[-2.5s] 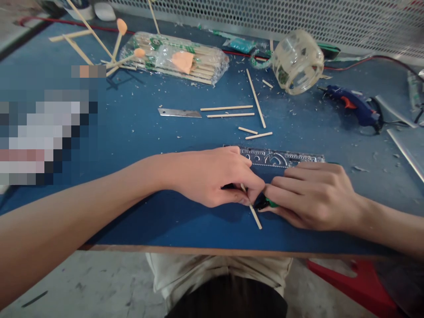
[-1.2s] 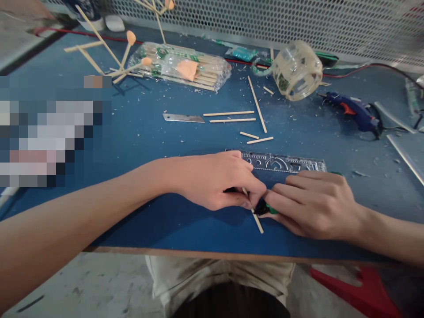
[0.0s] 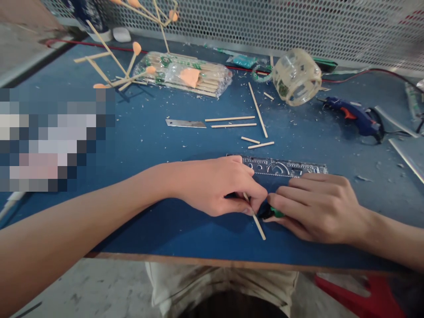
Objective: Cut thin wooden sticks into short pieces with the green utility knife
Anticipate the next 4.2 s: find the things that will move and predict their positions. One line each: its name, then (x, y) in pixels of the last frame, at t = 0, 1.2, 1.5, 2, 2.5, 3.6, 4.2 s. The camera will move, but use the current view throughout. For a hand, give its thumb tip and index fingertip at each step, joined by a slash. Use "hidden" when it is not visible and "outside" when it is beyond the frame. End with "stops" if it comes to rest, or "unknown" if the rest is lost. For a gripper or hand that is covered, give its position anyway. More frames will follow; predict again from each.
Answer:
green utility knife: (278, 212) (276, 211) (275, 211) (272, 213) (307, 205) (320, 101) (332, 100)
thin wooden stick: (255, 218) (255, 218) (255, 218) (254, 218) (254, 215) (261, 115) (260, 111)
left hand: (252, 210)/(248, 221) (252, 210)/(248, 221) (251, 211)/(247, 222) (251, 210)/(248, 220) (256, 215)/(252, 221) (257, 133)/(256, 135) (259, 129)/(252, 132)
right hand: (272, 212)/(276, 208) (273, 212)/(273, 207) (272, 212)/(276, 209) (269, 214)/(273, 211) (286, 227)/(289, 202) (306, 119)/(306, 111) (328, 124)/(318, 117)

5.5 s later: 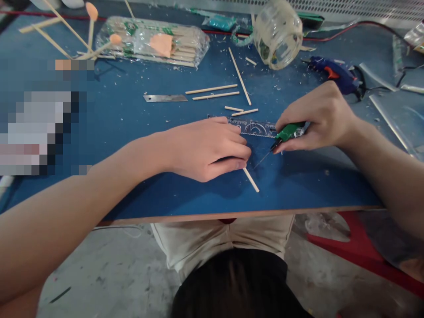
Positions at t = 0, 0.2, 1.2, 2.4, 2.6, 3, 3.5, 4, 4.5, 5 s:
green utility knife: (291, 132) (286, 136) (309, 124) (309, 127) stops
thin wooden stick: (246, 172) (244, 171) (240, 177) stops
left hand: (246, 166)/(233, 171) (243, 162)/(231, 171) (240, 168)/(229, 180) (239, 171)/(229, 181) (239, 170)/(228, 182) (239, 170)/(230, 182) (239, 170)/(232, 182) (240, 170)/(234, 182) (237, 169)/(230, 181) (235, 170)/(230, 181)
right hand: (273, 155)/(280, 136) (269, 155)/(273, 140) (254, 174)/(249, 168) (256, 177)/(246, 173) (256, 176)/(247, 172) (258, 175)/(245, 173) (255, 173)/(244, 173) stops

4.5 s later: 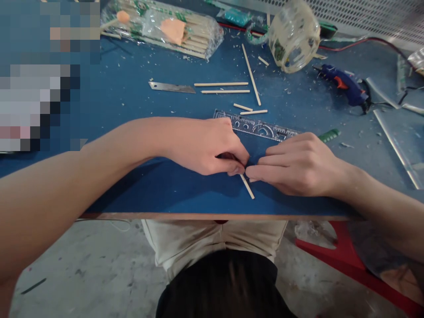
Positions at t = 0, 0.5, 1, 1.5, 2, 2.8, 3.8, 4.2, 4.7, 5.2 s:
left hand: (242, 169)/(233, 181) (240, 170)/(233, 181) (239, 170)/(235, 184) (244, 171)/(241, 184) (246, 172)/(233, 181) (247, 172)/(239, 187) (245, 173)/(232, 182) (245, 173)/(234, 183) (245, 173)/(237, 185) (244, 172)/(237, 185)
right hand: (260, 172)/(249, 175) (262, 174)/(249, 175) (264, 177)/(249, 176) (260, 178)/(257, 171) (263, 176)/(255, 174) (265, 176)/(258, 176) (265, 176)/(255, 175) stops

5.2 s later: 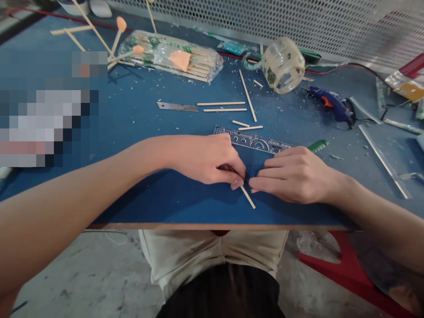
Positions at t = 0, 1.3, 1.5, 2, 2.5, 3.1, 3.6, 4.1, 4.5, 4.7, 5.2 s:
green utility knife: (315, 147) (313, 146) (313, 146) (311, 145) (312, 145) (314, 144) (310, 144) (308, 144) (309, 143) (308, 140) (311, 143)

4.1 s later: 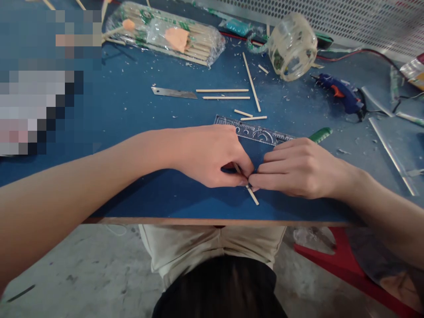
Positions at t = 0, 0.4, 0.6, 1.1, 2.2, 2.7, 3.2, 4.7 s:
green utility knife: (319, 136) (320, 136) (318, 132) (322, 136) (375, 99) (327, 97) (311, 78) (301, 109)
thin wooden stick: (247, 185) (247, 186) (247, 186) (247, 186) (270, 117) (244, 79) (238, 86) (242, 121)
left hand: (245, 182)/(241, 192) (246, 183)/(242, 193) (246, 183)/(241, 192) (246, 183)/(241, 193) (254, 132)/(252, 140) (254, 100)/(241, 107) (250, 103)/(233, 107) (255, 136)/(246, 100)
right hand: (265, 185)/(254, 183) (266, 186)/(256, 183) (266, 184)/(258, 183) (266, 185)/(257, 184) outside (311, 111)/(315, 121) (299, 105)/(302, 93) (301, 123)/(289, 112)

